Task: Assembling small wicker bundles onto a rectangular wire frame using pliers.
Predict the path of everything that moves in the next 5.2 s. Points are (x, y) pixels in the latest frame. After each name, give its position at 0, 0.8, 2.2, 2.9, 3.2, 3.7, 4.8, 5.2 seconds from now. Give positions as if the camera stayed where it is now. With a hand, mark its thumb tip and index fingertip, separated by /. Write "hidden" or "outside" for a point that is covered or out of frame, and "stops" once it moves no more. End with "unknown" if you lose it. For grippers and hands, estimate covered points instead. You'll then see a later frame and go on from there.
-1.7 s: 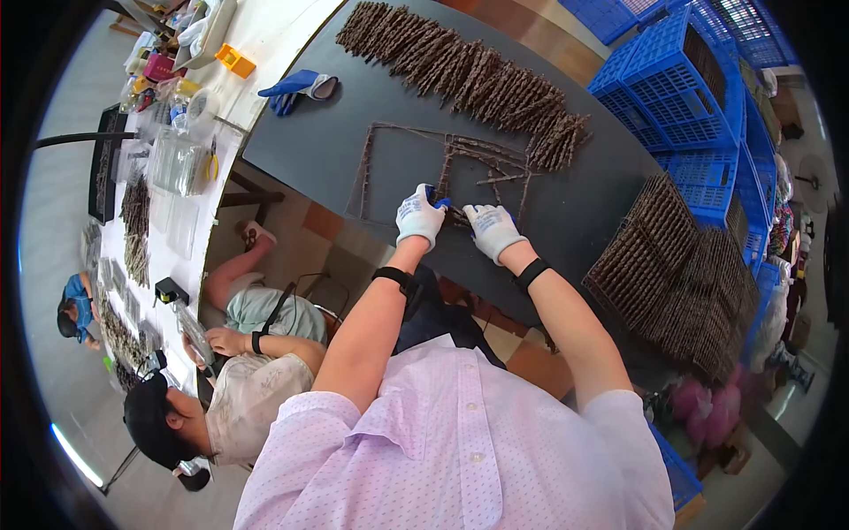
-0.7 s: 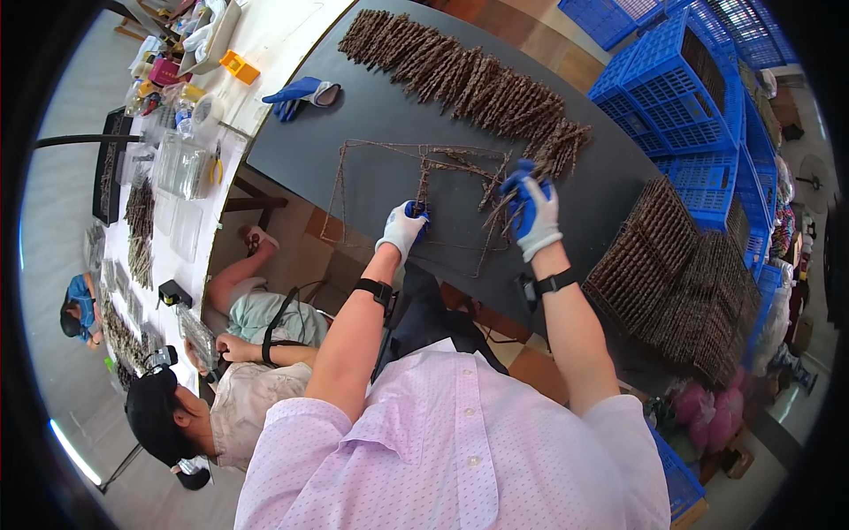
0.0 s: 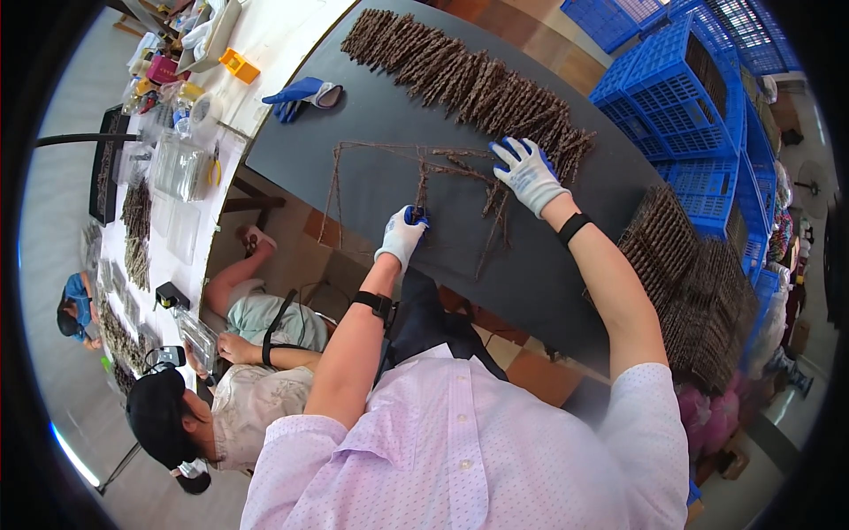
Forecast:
rectangular wire frame: (421, 203) (428, 204) (396, 195) (408, 187) (403, 189) (380, 196) (354, 188) (355, 177)
small bunch of wicker sticks: hidden hidden hidden (462, 165) (470, 179) (522, 165) (488, 168) (555, 154)
left hand: (423, 222)/(422, 214) (434, 216)/(434, 206) (397, 200)/(387, 191) (407, 207)/(400, 188) (407, 207)/(401, 186) (385, 205)/(378, 184) (356, 204)/(346, 185) (357, 195)/(347, 176)
right hand: (513, 179)/(498, 169) (522, 182)/(510, 176) (583, 184)/(578, 184) (493, 155)/(478, 171) (483, 195)/(477, 202) (518, 183)/(523, 185) (496, 187)/(501, 170) (553, 142)/(567, 138)

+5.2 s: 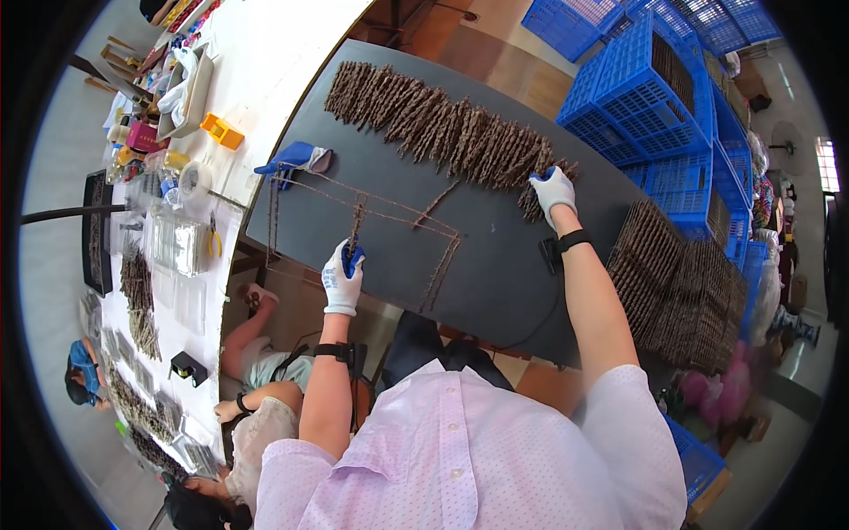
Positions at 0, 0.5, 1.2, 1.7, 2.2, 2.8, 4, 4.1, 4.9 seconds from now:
rectangular wire frame: (356, 238) (334, 250) (342, 233) (377, 229) (564, 271) (643, 454) hidden hidden hidden
wire frame filled with wicker sticks: (645, 268) (645, 268) (645, 268) (645, 268) (645, 268) (645, 268) (645, 268) (645, 268) (622, 262)
single brown wicker stick: (436, 203) (432, 208) (558, 181) hidden hidden hidden hidden hidden hidden
left hand: (360, 256)/(348, 238) (341, 265)/(332, 246) (340, 250)/(337, 231) (377, 247)/(373, 224) (542, 281)/(564, 255) (643, 325)/(676, 301) (567, 317)/(601, 286) (572, 318)/(605, 290) (582, 278)/(572, 242)
right hand: (537, 178)/(550, 171) (443, 206)/(440, 199) (546, 166)/(569, 176) (533, 164)/(559, 168) (606, 343)/(611, 325) (602, 499)/(609, 494) (565, 381)/(567, 378) (571, 382)/(575, 377) (605, 322)/(615, 326)

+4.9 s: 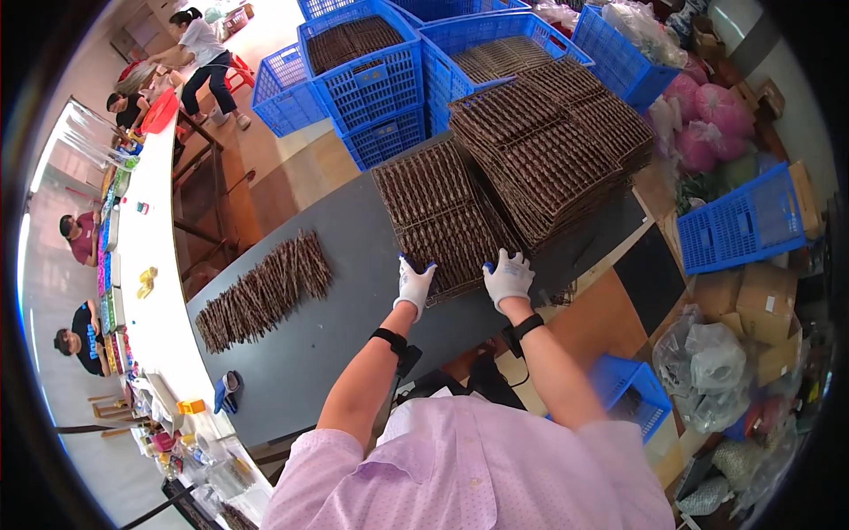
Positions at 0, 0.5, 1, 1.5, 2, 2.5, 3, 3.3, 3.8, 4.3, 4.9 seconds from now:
wire frame filled with wicker sticks: (435, 219) (431, 214) (423, 214) (421, 211) (332, 317) (348, 363) (359, 352) (354, 350) (362, 335) (353, 343) (349, 346)
left hand: (432, 264)/(400, 252) (418, 261)/(392, 254) (422, 266)/(398, 255) (405, 257)/(393, 244) (295, 330)/(293, 331) (330, 350)/(315, 337) (364, 358)/(334, 341) (357, 353)/(330, 341) unknown
right hand: (486, 267)/(504, 255) (478, 258)/(490, 247) (453, 229)/(461, 198) (438, 219)/(455, 193) (381, 288)/(374, 287) (389, 319)/(394, 302) (386, 289)/(394, 297) (377, 289)/(390, 296) (378, 273)/(393, 283) (397, 341)/(348, 315) (397, 334)/(354, 318)

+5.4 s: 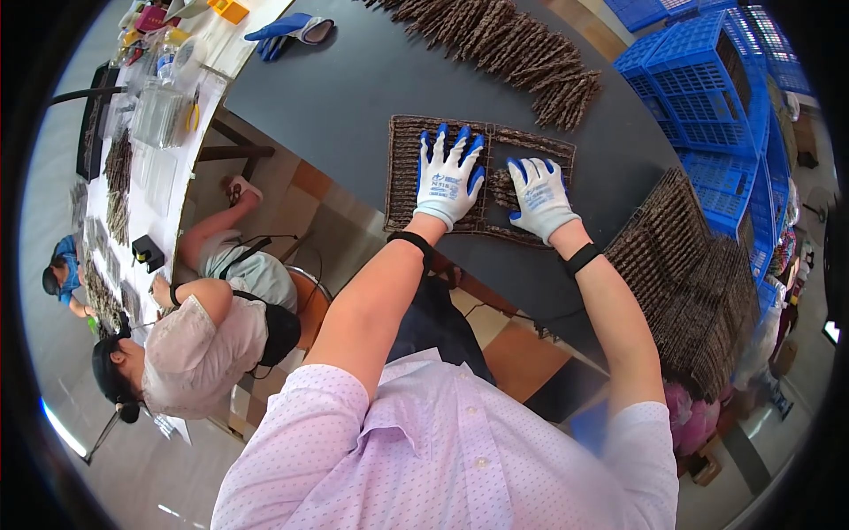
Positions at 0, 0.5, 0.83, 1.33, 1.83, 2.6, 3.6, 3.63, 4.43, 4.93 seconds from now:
wire frame filled with wicker sticks: (483, 179) (484, 179) (488, 176) (477, 176) (476, 178) (451, 177) (453, 176) (453, 178) (451, 170) (452, 167)
bundle of brown wicker sticks: (517, 191) (516, 186) (523, 191) (610, 187) (622, 165) (590, 121) hidden hidden hidden hidden
single brown wicker stick: hidden hidden hidden hidden hidden hidden (494, 147) (493, 147) (502, 132) (603, 164)
left hand: (480, 174)/(480, 140) (480, 177)/(479, 143) (478, 173)/(477, 137) (469, 173)/(471, 137) (470, 176)/(471, 141) (445, 178)/(448, 144) (448, 170)/(449, 136) (448, 170)/(449, 135) (449, 164)/(448, 132) (449, 162)/(447, 129)
right hand: (511, 215)/(513, 162) (513, 210)/(510, 167) (522, 209)/(514, 174) (595, 185)/(607, 162) (619, 143)/(619, 146) (588, 94)/(613, 107) (479, 171)/(491, 128) (481, 167)/(492, 126) (501, 149)/(491, 126) (609, 154)/(605, 142)

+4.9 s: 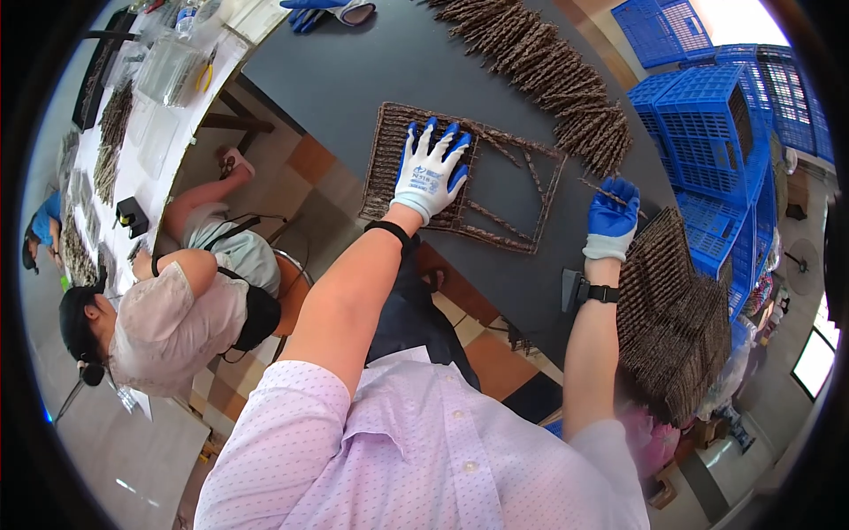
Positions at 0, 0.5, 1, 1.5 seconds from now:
small bunch of wicker sticks: (499, 221) (498, 226) (502, 243) (496, 235)
right hand: (618, 188)/(616, 176) (486, 237)/(493, 215) (484, 237)/(491, 228) (473, 232)/(491, 231)

